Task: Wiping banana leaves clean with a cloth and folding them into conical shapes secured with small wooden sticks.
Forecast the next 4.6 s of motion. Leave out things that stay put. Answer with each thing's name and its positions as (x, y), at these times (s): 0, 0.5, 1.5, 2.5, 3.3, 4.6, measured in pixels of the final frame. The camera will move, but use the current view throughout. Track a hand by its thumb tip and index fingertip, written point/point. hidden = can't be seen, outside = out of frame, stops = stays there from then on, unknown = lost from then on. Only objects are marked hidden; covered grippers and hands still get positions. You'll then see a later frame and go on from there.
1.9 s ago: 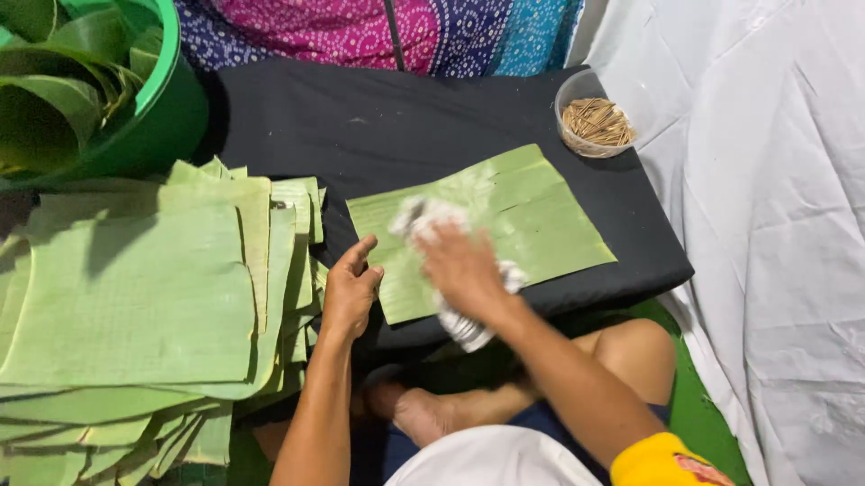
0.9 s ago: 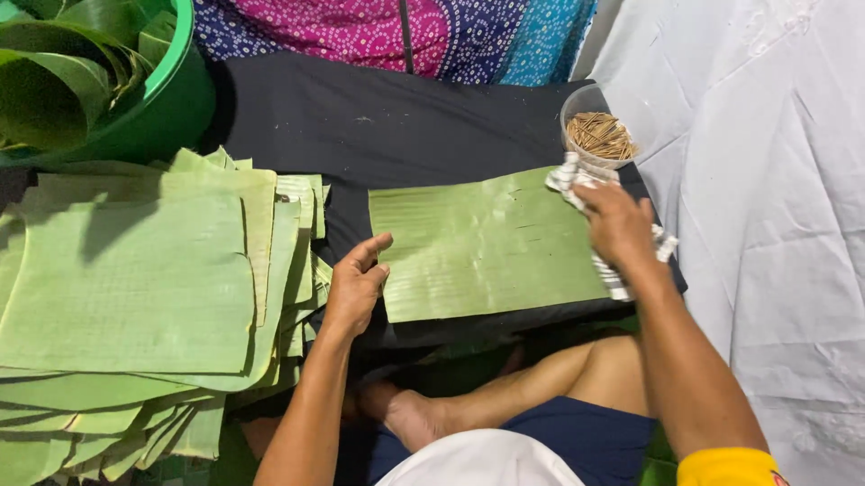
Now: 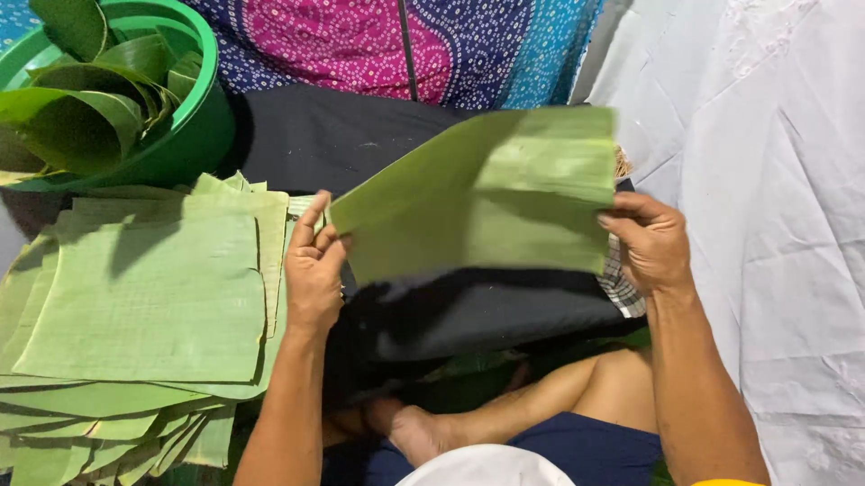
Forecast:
green banana leaf sheet: (480, 200) (477, 262) (502, 257) (497, 244) (501, 232) (477, 218)
white checkered cloth: (619, 270) (605, 232) (421, 284) (445, 283) (474, 254) (652, 238)
left hand: (348, 245)/(321, 196) (374, 299)/(391, 279) (378, 276)/(390, 262) (398, 257)/(402, 241) (398, 249)/(395, 223) (365, 202)/(367, 183)
right hand: (600, 221)/(601, 199) (587, 251)/(598, 214) (382, 301)/(377, 263) (419, 278)/(399, 250) (451, 249)/(432, 222) (593, 176)/(595, 142)

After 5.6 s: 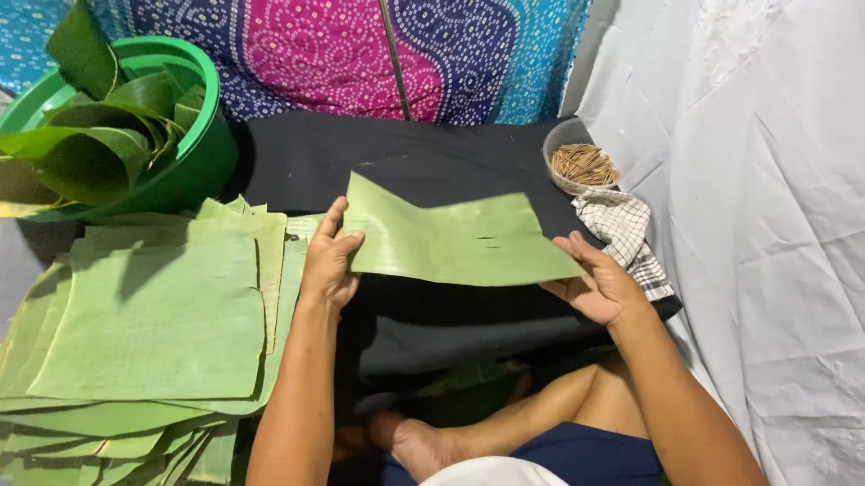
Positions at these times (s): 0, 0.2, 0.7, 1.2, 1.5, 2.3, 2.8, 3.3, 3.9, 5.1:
green banana leaf sheet: (457, 243) (446, 222) (467, 259) (467, 260) (448, 263) (451, 268) (451, 268) (450, 274) (458, 274) (455, 283)
left hand: (362, 236)/(344, 203) (355, 221)/(332, 176) (451, 270)/(445, 250) (461, 258)/(458, 242) (429, 224)/(435, 224) (449, 230)/(472, 219) (450, 219)/(456, 216) (443, 216)/(447, 214) (431, 217)/(436, 209) (425, 235)/(433, 229)
right hand: (573, 239)/(555, 240) (579, 231)/(534, 243) (549, 254)/(544, 231) (530, 253)/(521, 217) (511, 280)/(484, 259) (507, 293)/(493, 276) (510, 294)/(495, 278) (515, 291)/(499, 274) (564, 258)/(538, 235) (555, 261)/(537, 250)

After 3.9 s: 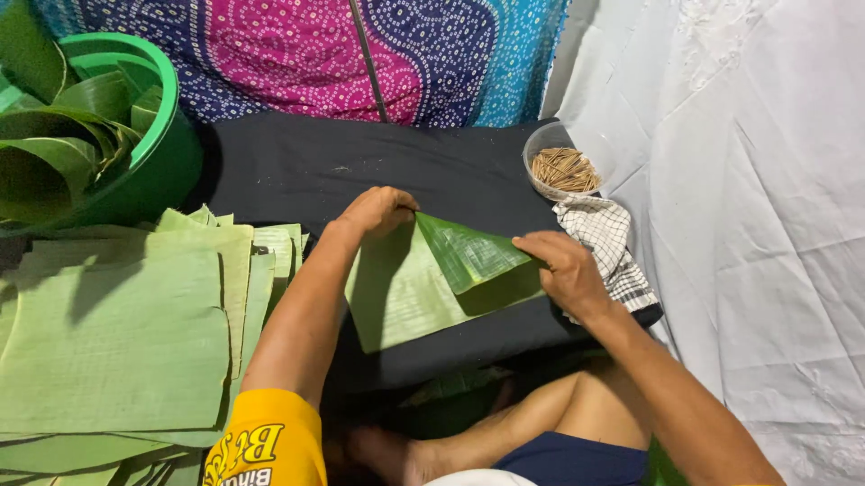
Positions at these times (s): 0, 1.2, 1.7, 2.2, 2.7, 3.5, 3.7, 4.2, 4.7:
green banana leaf sheet: (438, 277) (435, 287) (435, 286) (437, 284) (437, 285) (438, 285) (439, 285) (436, 294) (435, 286)
left hand: (409, 216)/(414, 207) (403, 235)/(411, 228) (398, 233)/(406, 227) (397, 234)/(404, 227) (397, 234)/(404, 226) (406, 236)/(412, 226) (402, 231)/(411, 225) (391, 241)/(401, 235) (401, 240)/(409, 228)
right hand: (546, 261)/(519, 237) (537, 264)/(518, 253) (534, 257)/(524, 216) (532, 252)/(546, 228) (497, 255)/(509, 213) (504, 255)/(500, 231) (504, 286)/(481, 264) (481, 314)/(457, 309) (508, 260)/(502, 240)

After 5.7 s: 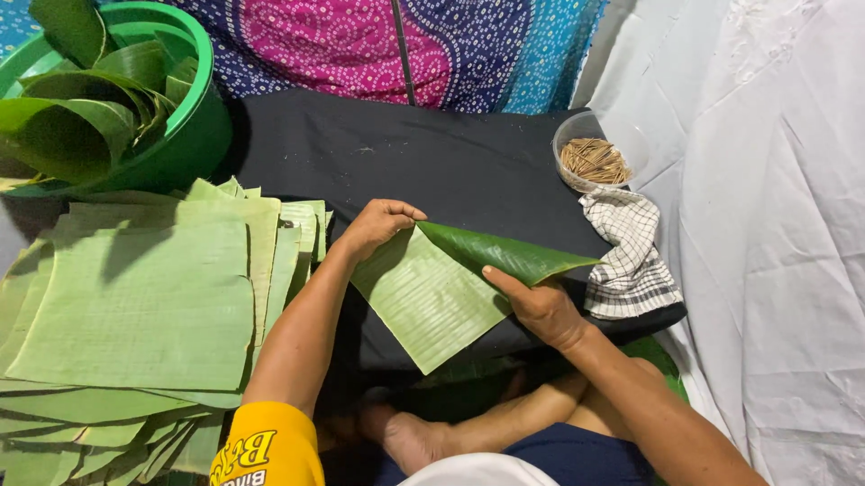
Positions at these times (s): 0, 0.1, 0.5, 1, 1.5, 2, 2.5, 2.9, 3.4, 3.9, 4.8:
left hand: (412, 223)/(423, 219) (412, 223)/(423, 220) (412, 226)/(421, 223) (418, 225)/(418, 223) (416, 225)/(416, 218) (415, 218)/(417, 218) (419, 221)/(416, 224) (412, 222)/(412, 216) (408, 221)/(409, 216) (402, 227)/(407, 220) (419, 263)/(431, 263)
right hand: (507, 290)/(489, 270) (508, 288)/(487, 272) (512, 290)/(495, 280) (529, 317)/(499, 304) (510, 265)/(522, 252) (520, 293)/(525, 301) (521, 294)/(516, 296) (530, 293)/(525, 293) (541, 239)/(557, 198) (498, 260)/(476, 218) (497, 271)/(464, 259)

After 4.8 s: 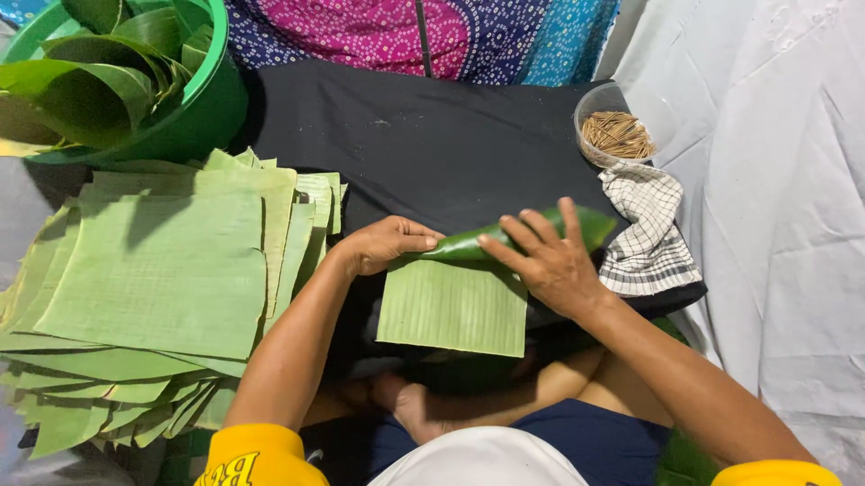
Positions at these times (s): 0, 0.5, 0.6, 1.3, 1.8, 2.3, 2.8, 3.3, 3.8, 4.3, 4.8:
green banana leaf sheet: (476, 270) (457, 180) (463, 179) (454, 195) (468, 175) (481, 205) (463, 236) (467, 233) (452, 242) (450, 240) (445, 241)
left hand: (435, 245)/(447, 245) (405, 209)/(418, 193) (409, 217)/(417, 201) (417, 237)/(409, 223) (455, 249)/(445, 231) (429, 237)/(427, 227) (462, 225)/(457, 218) (464, 270)/(465, 247) (474, 268)/(471, 256) (443, 243)/(439, 233) (453, 247)/(446, 239)
right hand: (514, 256)/(480, 242) (532, 275)/(525, 254) (504, 266)/(493, 240) (485, 240)/(500, 213) (475, 225)/(473, 195) (488, 245)/(481, 233) (463, 309)/(486, 215) (478, 291)/(498, 215) (483, 290)/(495, 214) (556, 234)/(530, 241) (522, 257)/(515, 249)

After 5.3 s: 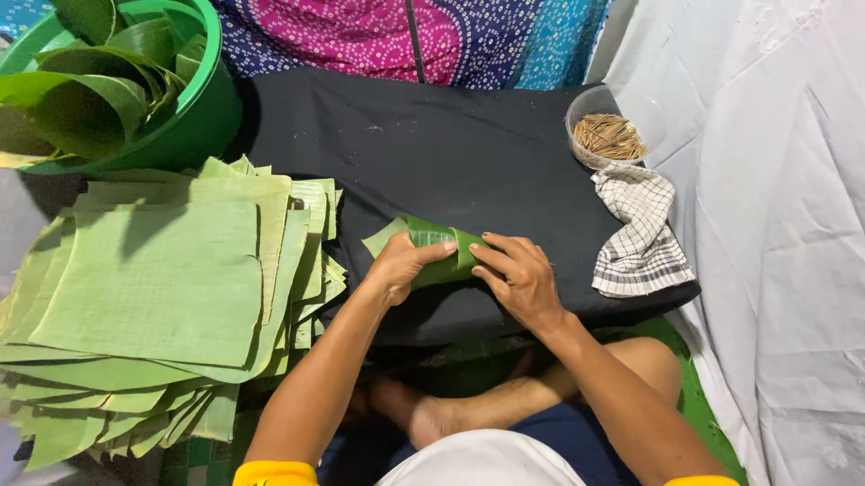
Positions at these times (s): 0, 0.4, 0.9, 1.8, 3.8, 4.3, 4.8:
green banana leaf sheet: (441, 254) (444, 254) (438, 240) (462, 191) (435, 202) (431, 200) (423, 209)
left hand: (450, 245)/(450, 245) (452, 242)/(450, 240) (454, 249)/(450, 240) (462, 236)/(459, 216) (435, 232)/(431, 211) (434, 242)/(435, 218) (445, 228)/(447, 209)
right hand: (475, 272)/(474, 248) (479, 262)/(476, 250) (472, 277)/(471, 260) (471, 248)/(466, 235) unknown

